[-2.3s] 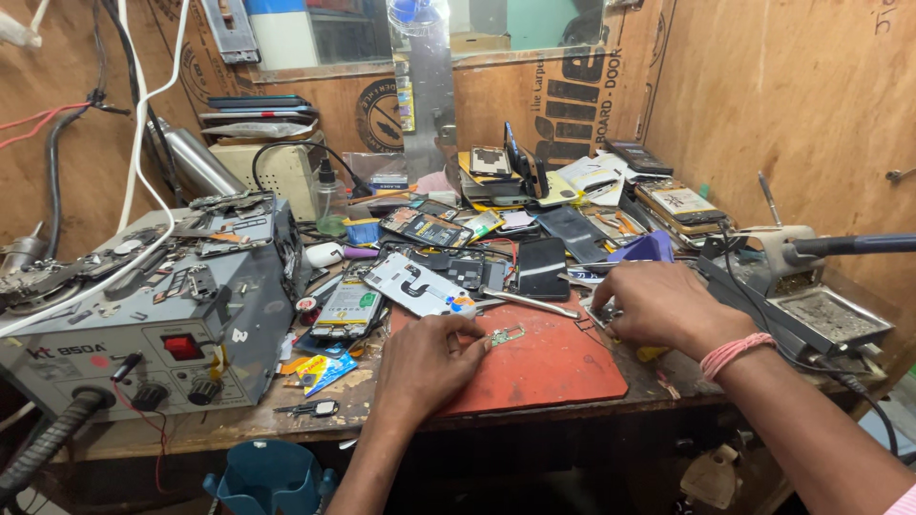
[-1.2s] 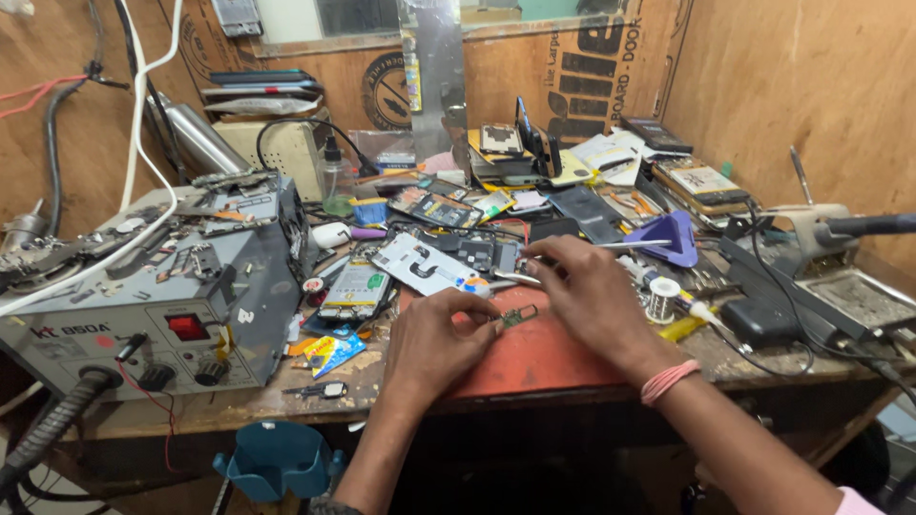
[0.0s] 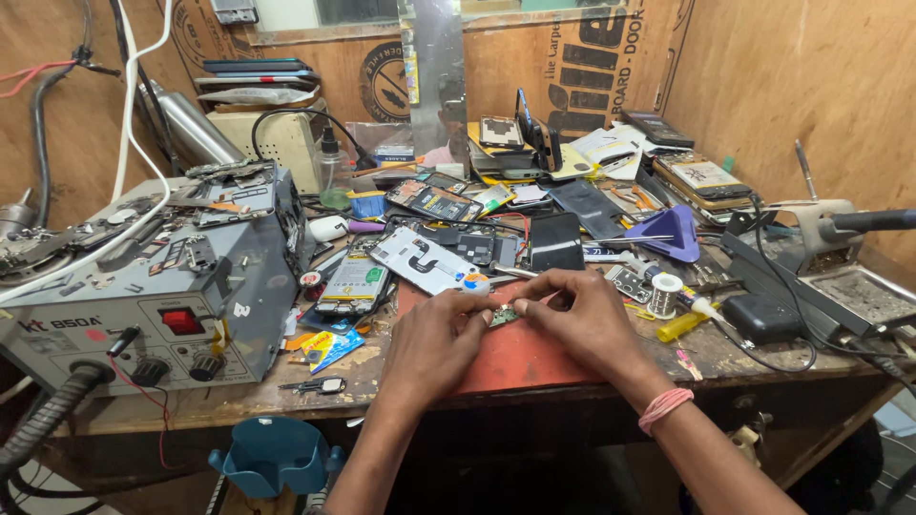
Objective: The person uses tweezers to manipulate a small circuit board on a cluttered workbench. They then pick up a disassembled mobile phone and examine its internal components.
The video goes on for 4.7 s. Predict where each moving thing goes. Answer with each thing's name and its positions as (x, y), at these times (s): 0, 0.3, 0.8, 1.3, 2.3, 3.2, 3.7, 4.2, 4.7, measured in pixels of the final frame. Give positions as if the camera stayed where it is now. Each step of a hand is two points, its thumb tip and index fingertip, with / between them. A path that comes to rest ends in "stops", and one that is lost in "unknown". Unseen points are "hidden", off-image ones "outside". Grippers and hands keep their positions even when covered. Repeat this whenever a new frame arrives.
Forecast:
left hand: (488, 316)/(491, 305) (480, 317)/(493, 305) (507, 331)/(491, 319) (496, 325)/(492, 311) stops

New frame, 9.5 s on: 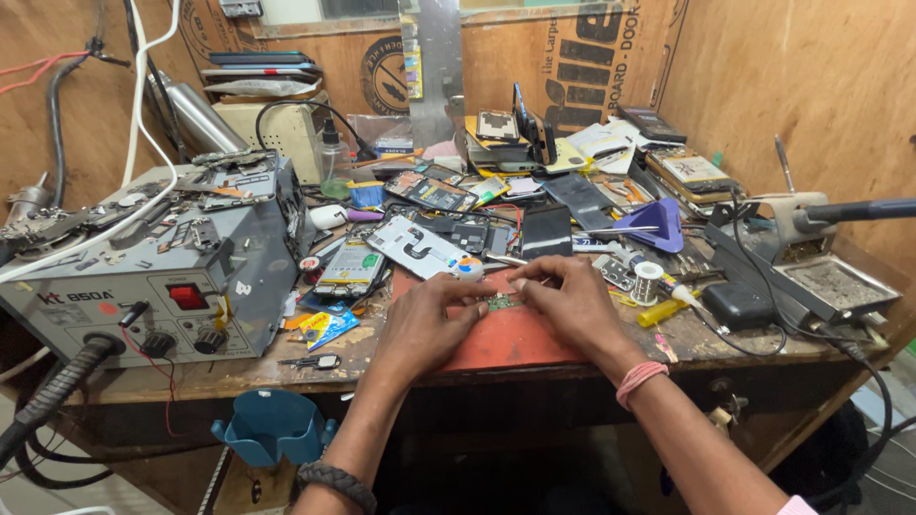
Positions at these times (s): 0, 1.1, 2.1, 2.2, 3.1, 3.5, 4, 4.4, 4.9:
thin flat metal tool: (538, 283) (530, 282) (526, 270) (522, 271) (533, 285) (530, 287) (538, 286) stops
left hand: (484, 307)/(488, 288) (479, 292)/(480, 273) (488, 301)/(476, 290) (488, 301)/(476, 289) (473, 301)/(477, 288) (466, 300)/(480, 291) (485, 307)/(482, 293) stops
right hand: (521, 284)/(514, 277) (506, 288)/(513, 285) (530, 274)/(519, 272) (536, 273)/(520, 274) (511, 292)/(511, 284) stops

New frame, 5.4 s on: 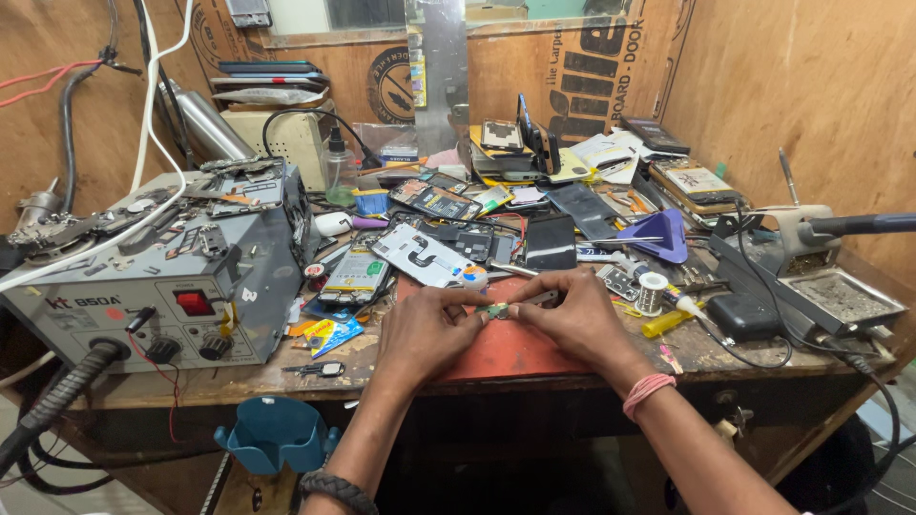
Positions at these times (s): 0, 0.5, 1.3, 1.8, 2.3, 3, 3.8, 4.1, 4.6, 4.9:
small green circuit board: (495, 310) (494, 310) (494, 311) (501, 310) (492, 308) (488, 311) (500, 314) (511, 321) (505, 317) (502, 316)

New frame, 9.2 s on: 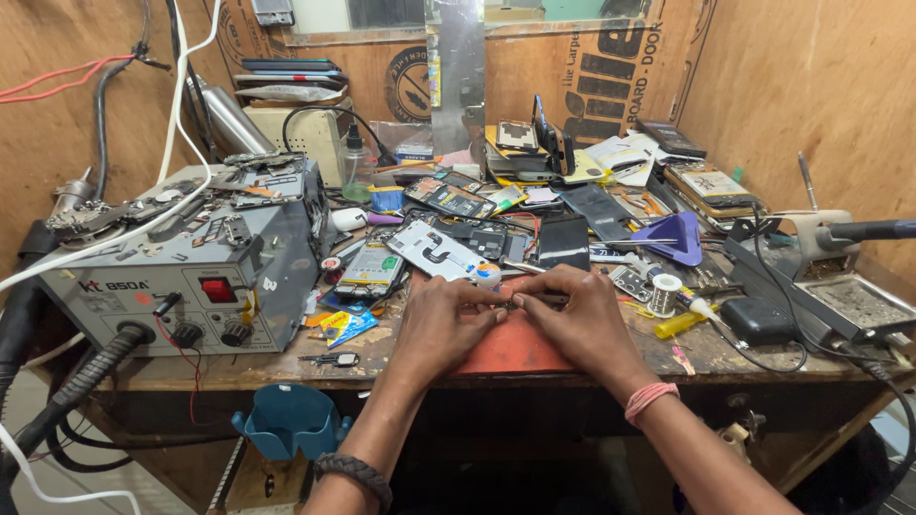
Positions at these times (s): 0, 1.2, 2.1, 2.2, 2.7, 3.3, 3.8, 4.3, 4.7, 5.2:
thin flat metal tool: (545, 298) (550, 286) (552, 289) (552, 291) (552, 290) (534, 275) (540, 290) (528, 278) (526, 286) (544, 296)
right hand: (522, 300)/(521, 289) (530, 287)/(526, 286) (524, 296)/(523, 284) (525, 298)/(522, 286) (529, 294)/(530, 288) (540, 275)/(541, 275) (521, 295)/(531, 295) (538, 269)/(528, 280) (543, 285)/(544, 288) (524, 307)/(536, 304)

